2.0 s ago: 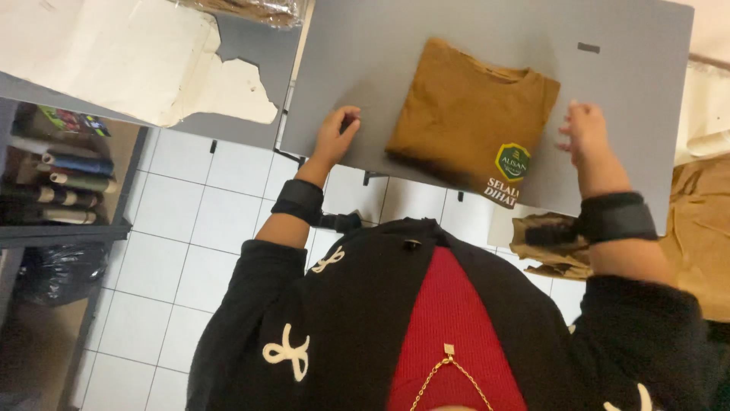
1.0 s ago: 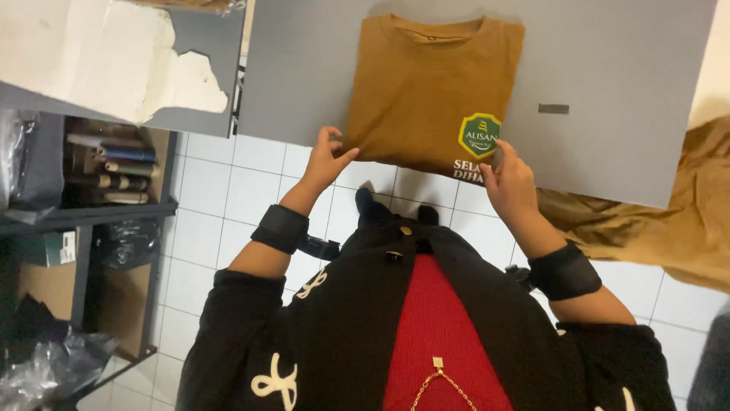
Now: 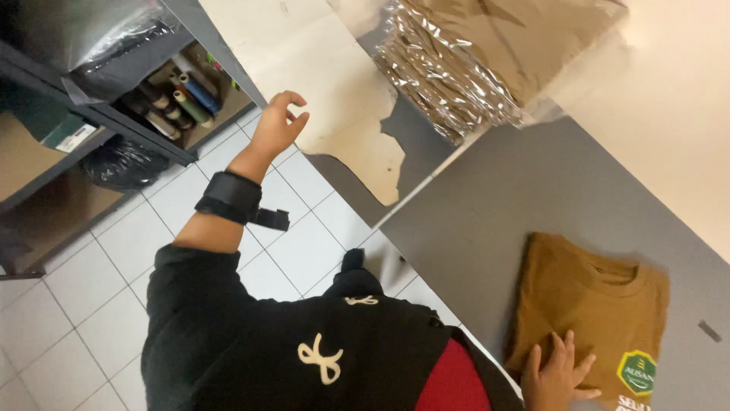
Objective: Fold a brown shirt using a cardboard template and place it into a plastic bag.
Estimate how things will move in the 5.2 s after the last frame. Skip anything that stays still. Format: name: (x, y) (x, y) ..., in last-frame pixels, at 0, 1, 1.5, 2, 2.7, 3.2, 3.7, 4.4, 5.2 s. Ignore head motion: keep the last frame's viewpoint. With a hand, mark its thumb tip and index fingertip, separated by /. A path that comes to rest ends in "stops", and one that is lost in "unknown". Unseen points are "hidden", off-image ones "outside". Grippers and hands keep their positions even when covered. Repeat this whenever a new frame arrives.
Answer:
folded brown T-shirt with green logo: (591, 325) (606, 336) (612, 320) (627, 301) (626, 311) (625, 332) (618, 354) (613, 368) (580, 315)
clear plastic bag: hidden outside outside (470, 210) (539, 307) (510, 233) (512, 266) (503, 271) (485, 234)
left hand: (306, 115)/(301, 102) outside outside (440, 215)/(455, 213) (429, 279)/(451, 246) (428, 245)/(446, 228) (430, 265)/(430, 257) (425, 232)/(426, 220) (416, 227)/(414, 193)
right hand: (537, 348)/(557, 335) (553, 355)/(565, 348) (574, 358)/(589, 348) (574, 331)/(597, 325) (573, 338)/(596, 332) (573, 360)/(595, 352) (574, 379)/(592, 371) (574, 392)/(590, 383) (559, 392)/(567, 371)

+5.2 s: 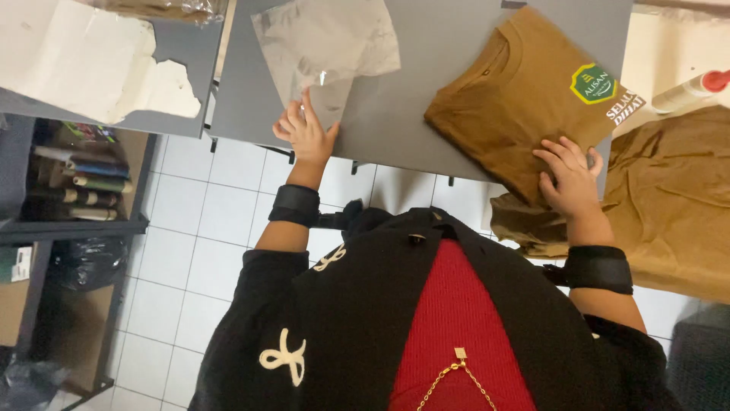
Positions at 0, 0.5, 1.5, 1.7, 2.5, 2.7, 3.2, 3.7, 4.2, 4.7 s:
folded brown T-shirt with green logo: (530, 105) (518, 118) (509, 140) (519, 121) (535, 108) (541, 110) (499, 150) (536, 153) (486, 131) (469, 172)
clear plastic bag: (325, 48) (360, 18) (360, 18) (360, 18) (360, 18) (360, 18) (360, 18) (359, 22) (376, 32) (384, 42)
left hand: (337, 126)/(308, 92) (368, 135)/(388, 110) (439, 151)/(460, 147) (465, 105)/(462, 101) (499, 93)/(492, 80) (508, 108)/(516, 78) (431, 132)/(452, 83) (374, 87)/(370, 88) (370, 49)/(375, 38) (380, 59)/(378, 59)
right hand: (541, 176)/(536, 153) (519, 185)/(515, 163) (554, 200)/(549, 190) (587, 135)/(592, 141) (554, 132)/(591, 116) (542, 137)/(597, 84) (510, 166)/(499, 141) (527, 170)/(536, 155) (496, 160)/(503, 140) (494, 179)/(479, 151)

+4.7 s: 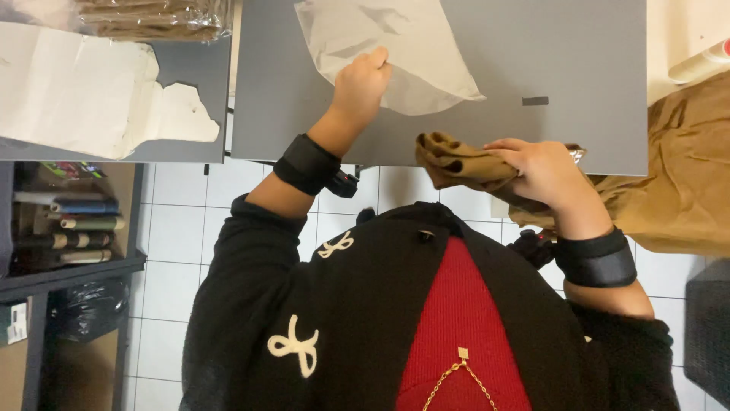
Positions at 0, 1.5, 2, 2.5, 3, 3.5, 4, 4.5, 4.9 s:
folded brown T-shirt with green logo: (485, 169) (469, 81) (492, 80) (497, 104) (510, 96) (518, 107) (517, 124) (521, 105) (523, 111)
clear plastic bag: (390, 51) (444, 19) (431, 21) (424, 70) (441, 73) (445, 77) (444, 70) (429, 72) (424, 71)
left hand: (379, 67)/(377, 67) (470, 132)/(493, 125) (454, 149)/(483, 106) (394, 152)/(417, 88) (391, 135)/(408, 100) (424, 141)/(440, 98) (368, 128)/(351, 84) (336, 119)/(331, 87) (337, 116)/(325, 81)
right hand: (511, 172)/(493, 147) (469, 100)/(484, 63) (489, 92)/(496, 46) (505, 123)/(507, 70) (540, 128)/(518, 129) (497, 147)/(485, 123) (500, 149)/(483, 138) (469, 139)/(451, 116) (453, 153)/(429, 133)

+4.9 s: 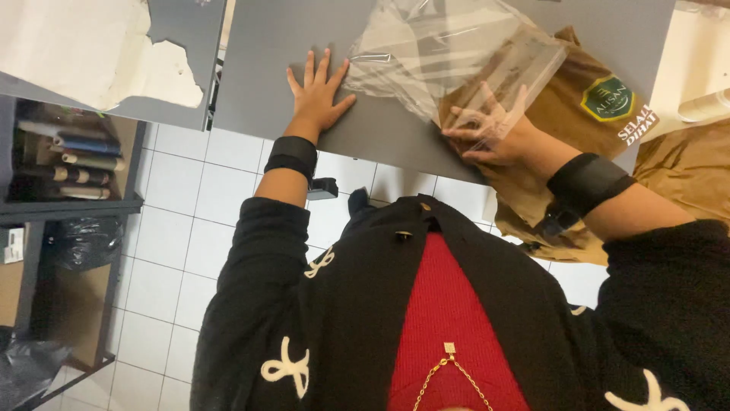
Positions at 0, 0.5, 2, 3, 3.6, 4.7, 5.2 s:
folded brown T-shirt with green logo: (550, 126) (544, 129) (506, 132) (520, 116) (498, 106) (484, 84) (451, 66)
clear plastic bag: (454, 66) (458, 62) (404, 99) (416, 93) (400, 93) (402, 38) (396, 1)
left hand: (355, 99)/(347, 60) (355, 98)/(349, 59) (482, 44)/(467, 55) (504, 45)/(499, 40) (498, 50)/(485, 42) (414, 160)/(454, 116) (407, 99)/(419, 88)
right hand: (469, 157)/(448, 133) (523, 119)/(532, 78) (495, 71)/(494, 50) (508, 40)/outside (477, 99)/(469, 59) (560, 77)/(565, 51) (520, 122)/(532, 72)

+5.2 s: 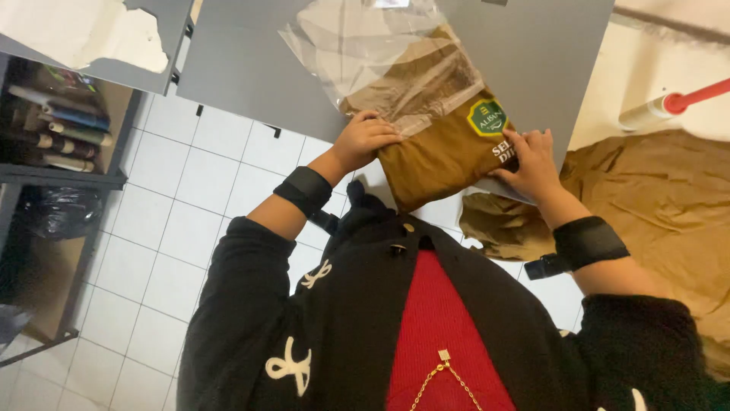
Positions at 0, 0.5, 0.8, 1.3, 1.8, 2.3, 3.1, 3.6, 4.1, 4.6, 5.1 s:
folded brown T-shirt with green logo: (431, 120) (508, 65) (535, 50) outside (465, 23) outside (472, 0) (428, 100) (428, 91) (423, 80) (434, 78)
clear plastic bag: (382, 59) (328, 32) (423, 64) (441, 44) (442, 47) (456, 37) (468, 17) (428, 68) (425, 71) (424, 58) (437, 57)
left hand: (388, 147)/(399, 139) (452, 23)/(462, 13) outside outside outside outside outside (381, 130)/(400, 146) (347, 154)/(395, 121) (383, 132)/(393, 100) (390, 135)/(392, 101)
right hand: (494, 176)/(506, 132) (495, 168)/(517, 115) (495, 104)/(522, 69) (534, 14)/outside (513, 38)/(537, 9) (565, 27)/outside outside (492, 168)/(487, 164) (490, 133)/(483, 111) (481, 92)/(482, 86) (492, 101)/(496, 99)

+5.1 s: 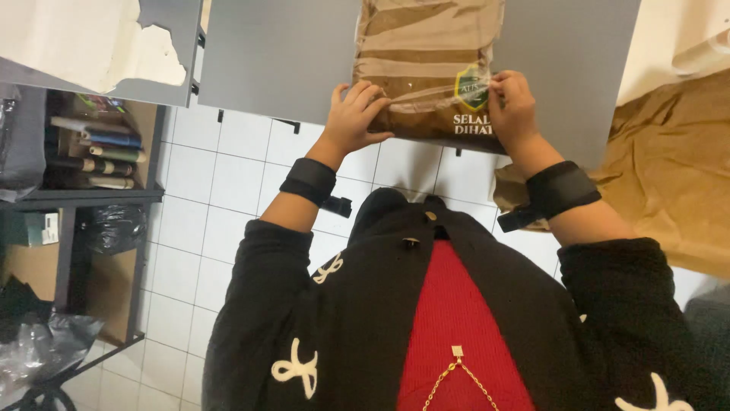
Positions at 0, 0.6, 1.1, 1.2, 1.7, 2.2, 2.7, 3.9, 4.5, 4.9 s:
folded brown T-shirt with green logo: (428, 71) (440, 81) (450, 95) (449, 98) (453, 106) (450, 100) (451, 93) (483, 90) (504, 109) (505, 99)
clear plastic bag: (428, 48) (448, 70) (458, 83) (456, 87) (458, 92) (456, 89) (457, 81) (486, 85) (503, 102) (504, 95)
left hand: (389, 134)/(387, 101) (442, 152)/(462, 146) (469, 164)/(491, 135) (469, 162)/(494, 132) (465, 157)/(500, 124) (464, 151)/(501, 118) (459, 160)/(489, 119) (388, 143)/(376, 101) (454, 174)/(459, 143) (421, 164)/(441, 150)
right hand: (492, 87)/(495, 84) (493, 107)/(504, 102) (508, 138)/(513, 136) (508, 135)/(513, 135) (516, 128)/(530, 124) (517, 123)/(525, 123) (513, 135)/(527, 129) (521, 152)/(542, 131) (506, 168)/(516, 155) (505, 156)/(523, 135)

